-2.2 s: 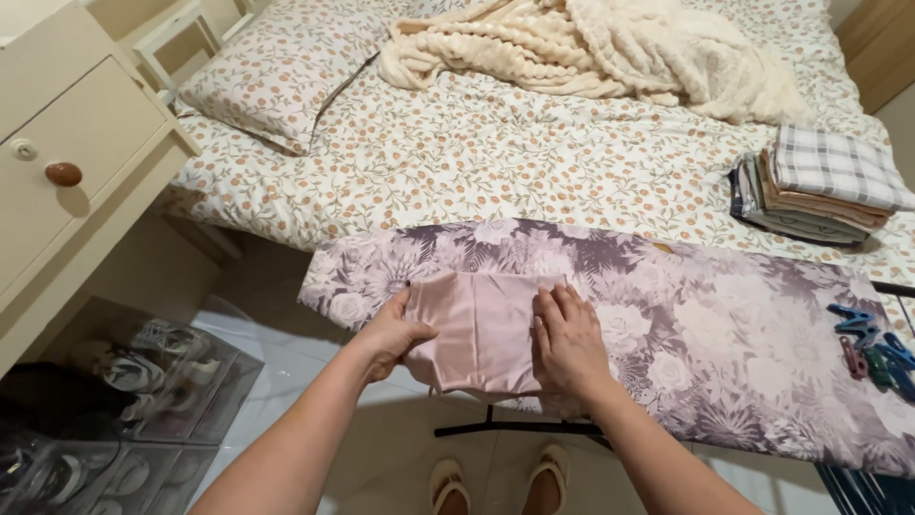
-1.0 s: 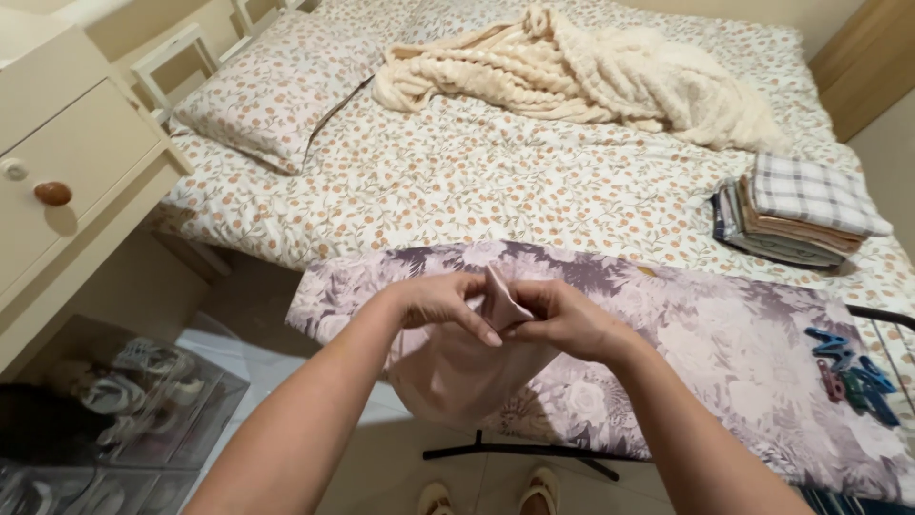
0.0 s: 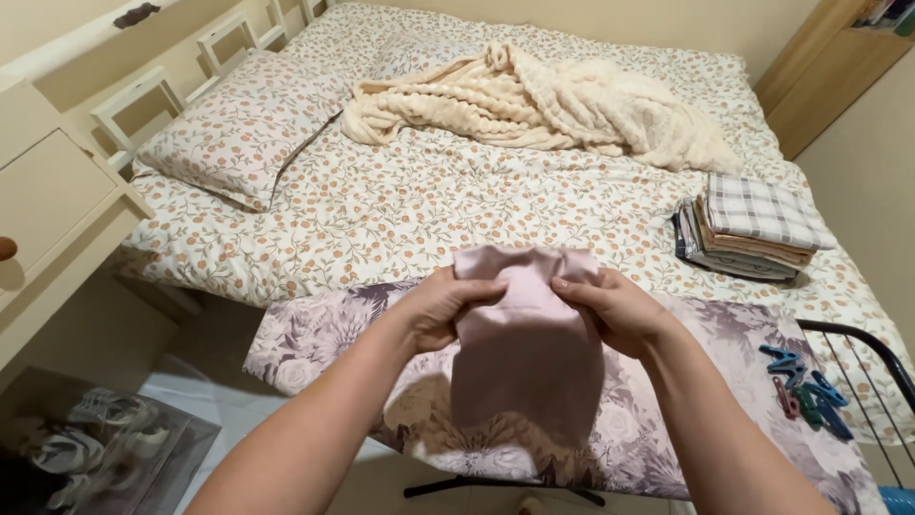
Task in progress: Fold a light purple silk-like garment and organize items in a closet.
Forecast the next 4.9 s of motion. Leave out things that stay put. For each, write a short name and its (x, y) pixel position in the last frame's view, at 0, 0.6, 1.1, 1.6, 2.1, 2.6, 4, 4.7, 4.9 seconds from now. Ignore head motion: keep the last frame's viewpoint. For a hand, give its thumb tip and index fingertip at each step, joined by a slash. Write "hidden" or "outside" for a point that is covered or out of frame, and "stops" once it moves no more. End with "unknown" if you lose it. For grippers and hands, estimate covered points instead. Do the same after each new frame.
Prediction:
light purple satin camisole: (526, 340) (455, 333) (466, 355) (465, 356) (461, 354) (463, 366) (462, 367) (469, 369) (471, 372)
left hand: (505, 282)/(509, 270) (437, 390)/(447, 382) (426, 419)/(444, 403) (428, 412)/(404, 411) (424, 411)/(413, 409) (412, 356)/(384, 368) (407, 404)/(426, 375) (414, 408)/(439, 383) (422, 415)/(448, 396)
right hand: (582, 294)/(576, 299) (514, 380)/(484, 374) (521, 422)/(499, 393) (517, 393)/(536, 396) (515, 404)/(517, 399) (512, 375)/(523, 380) (525, 402)/(510, 368) (508, 410)/(497, 387) (513, 416)/(494, 394)

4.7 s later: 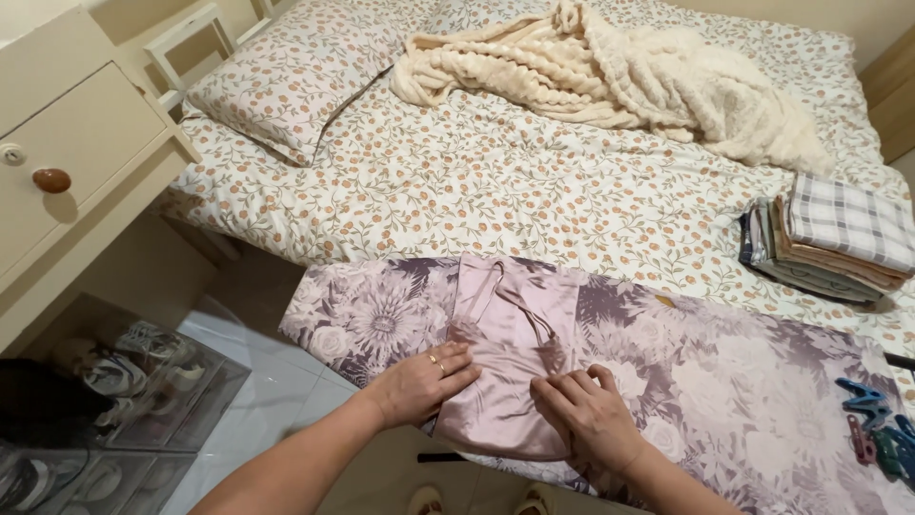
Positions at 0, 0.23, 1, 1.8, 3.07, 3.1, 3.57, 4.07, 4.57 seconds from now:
light purple satin camisole: (509, 358) (511, 361) (521, 324) (521, 319) (480, 321) (479, 325) (389, 283) (141, 167) outside
left hand: (448, 388)/(477, 367) (456, 396)/(484, 382) (481, 303)/(488, 305) (512, 327)/(515, 285) (456, 322)/(444, 317) (455, 322)/(447, 317) unknown
right hand: (545, 406)/(536, 381) (550, 414)/(533, 388) (560, 324)/(555, 329) (546, 341)/(545, 311) (511, 322)/(514, 323) (509, 321)/(512, 324) unknown

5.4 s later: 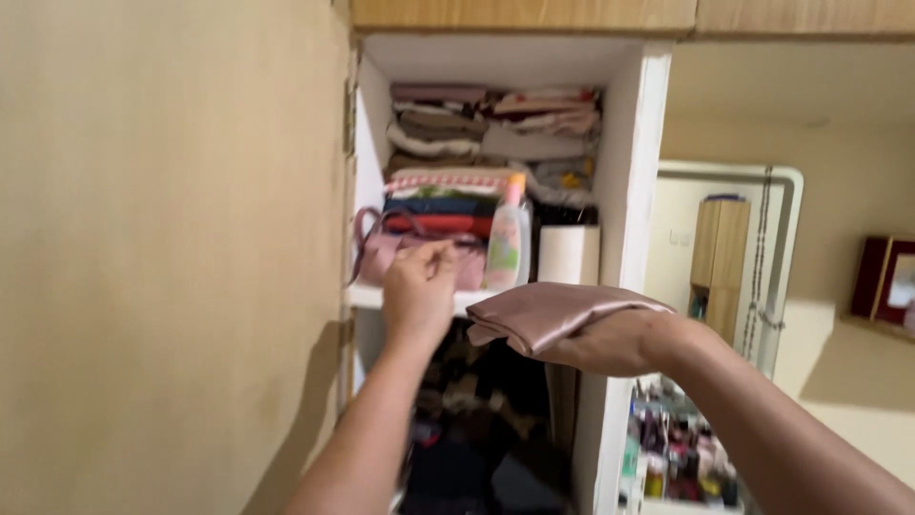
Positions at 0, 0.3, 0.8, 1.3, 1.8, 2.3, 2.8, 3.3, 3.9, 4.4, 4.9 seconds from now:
light purple satin camisole: (560, 312) (543, 195) (499, 129) (467, 125) (471, 116) (438, 109) (409, 112) (402, 111) (405, 123) (418, 122) (428, 111)
left hand: (452, 244)/(446, 243) (458, 217)/(454, 211) (428, 194)/(429, 189) (431, 161)/(434, 141) (466, 138)/(457, 104) (470, 150)/(457, 111) (467, 156)/(454, 122) (466, 152)/(447, 122) (454, 162)/(417, 100) (457, 155)/(425, 93) (464, 146)/(440, 94)
right hand: (509, 343)/(480, 316) (508, 231)/(479, 219) (507, 155)/(509, 151) (489, 136)/(490, 142) (488, 113)/(497, 127) (434, 102)/(447, 117) (409, 116)/(426, 118) (477, 183)/(482, 176) (415, 135)/(416, 126) (469, 109)/(462, 98) (463, 105)/(456, 86)

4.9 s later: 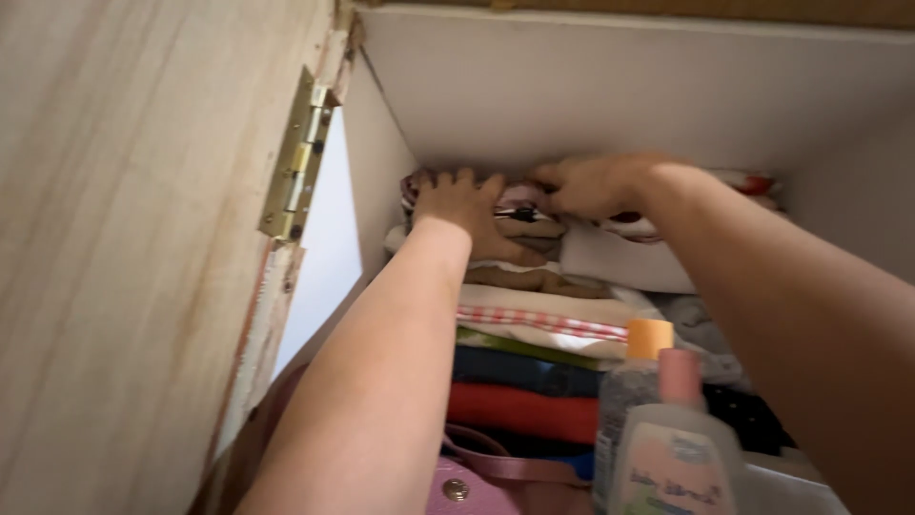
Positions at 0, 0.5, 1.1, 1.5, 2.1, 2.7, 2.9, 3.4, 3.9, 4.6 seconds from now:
light purple satin camisole: (512, 192) (553, 182) stops
white garment with red print: (743, 182) (743, 182) (672, 181) (690, 171) (701, 188) (670, 181) (642, 216) (617, 228) (620, 158) (530, 115)
left hand: (538, 273)/(500, 181) (560, 206)/(557, 183) (656, 225)/(653, 223) (649, 228)/(646, 219) (770, 287)/(731, 230) (648, 294)/(641, 239) (536, 277)/(549, 249) (570, 151)/(580, 142) (591, 160)/(606, 135) (475, 200)/(470, 182)
right hand: (543, 202)/(531, 173) (691, 223)/(689, 197) (712, 203)/(714, 184) (759, 194)/(757, 177) (770, 208)/(753, 184) (752, 198)/(744, 185) (714, 214)/(695, 194) (655, 180)/(629, 134) (542, 244)/(511, 233) (494, 155)/(516, 178)

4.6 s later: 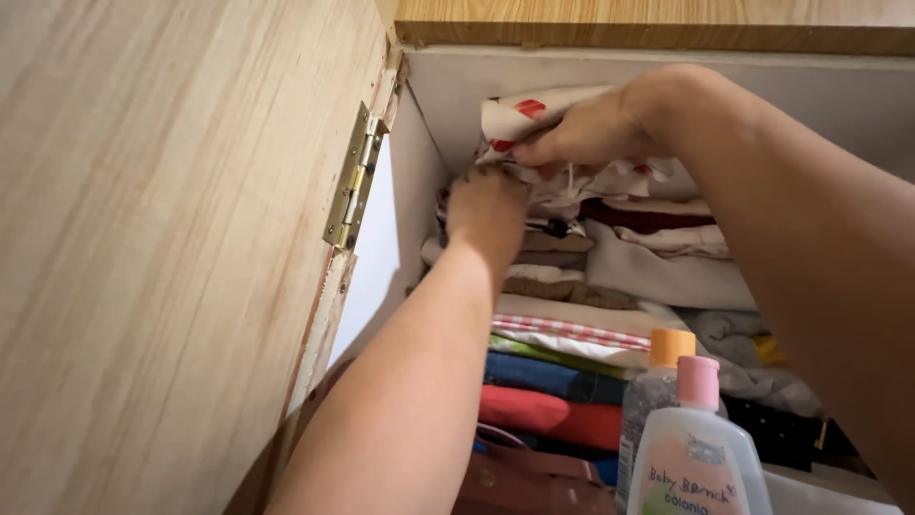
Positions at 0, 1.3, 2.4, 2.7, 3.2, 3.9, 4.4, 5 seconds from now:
white garment with red print: (558, 122) (507, 136) (533, 166) (535, 176) (533, 169) (509, 169) (471, 166) (496, 160)
left hand: (504, 206)/(500, 189) (519, 204)/(519, 209) (498, 202)/(511, 164) (520, 221)/(519, 165) (484, 171)/(493, 168) (476, 167)/(478, 173) (502, 205)/(508, 188) (519, 212)/(526, 201)
right hand: (522, 162)/(545, 184) (487, 174)/(505, 195) (515, 228)/(527, 232) (593, 203)/(562, 187) (610, 196)/(578, 190) (551, 183)/(539, 170) (539, 208)/(532, 194) (560, 209)/(550, 201)

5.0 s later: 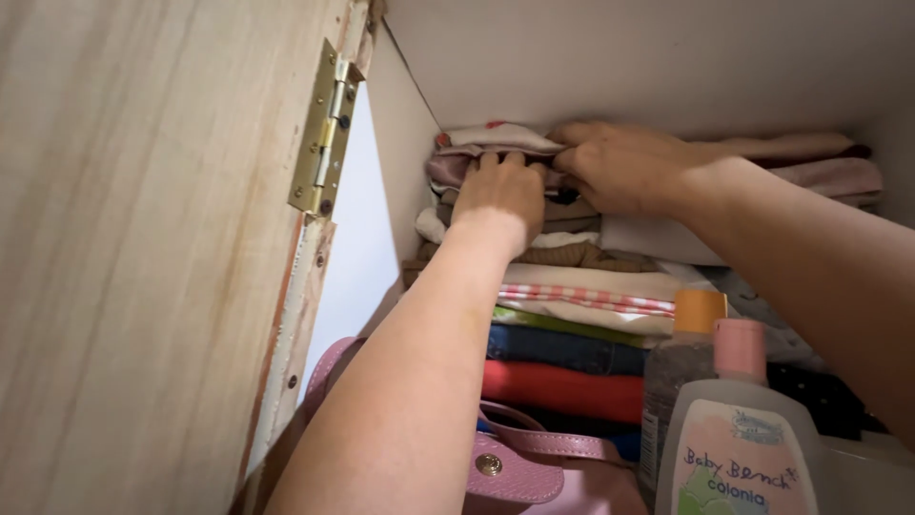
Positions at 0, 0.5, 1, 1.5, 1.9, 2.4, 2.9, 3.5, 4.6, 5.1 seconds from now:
white garment with red print: (497, 137) (531, 144) stops
left hand: (527, 190)/(533, 178) (566, 198)/(551, 170) (572, 209)/(510, 153) (697, 230)/(701, 163) (733, 229)/(750, 172) (737, 226)/(728, 191) (725, 225)/(700, 188) (692, 217)/(687, 184) (683, 169)/(679, 157) (675, 169)/(698, 162)
right hand: (570, 184)/(558, 176) (583, 195)/(574, 182) (585, 200)/(574, 169) (741, 202)/(728, 166) (776, 185)/(783, 154) (831, 219)/(783, 210) (730, 207)/(766, 189) (764, 190)/(779, 168) (842, 185)/(805, 165) (749, 196)/(735, 196)

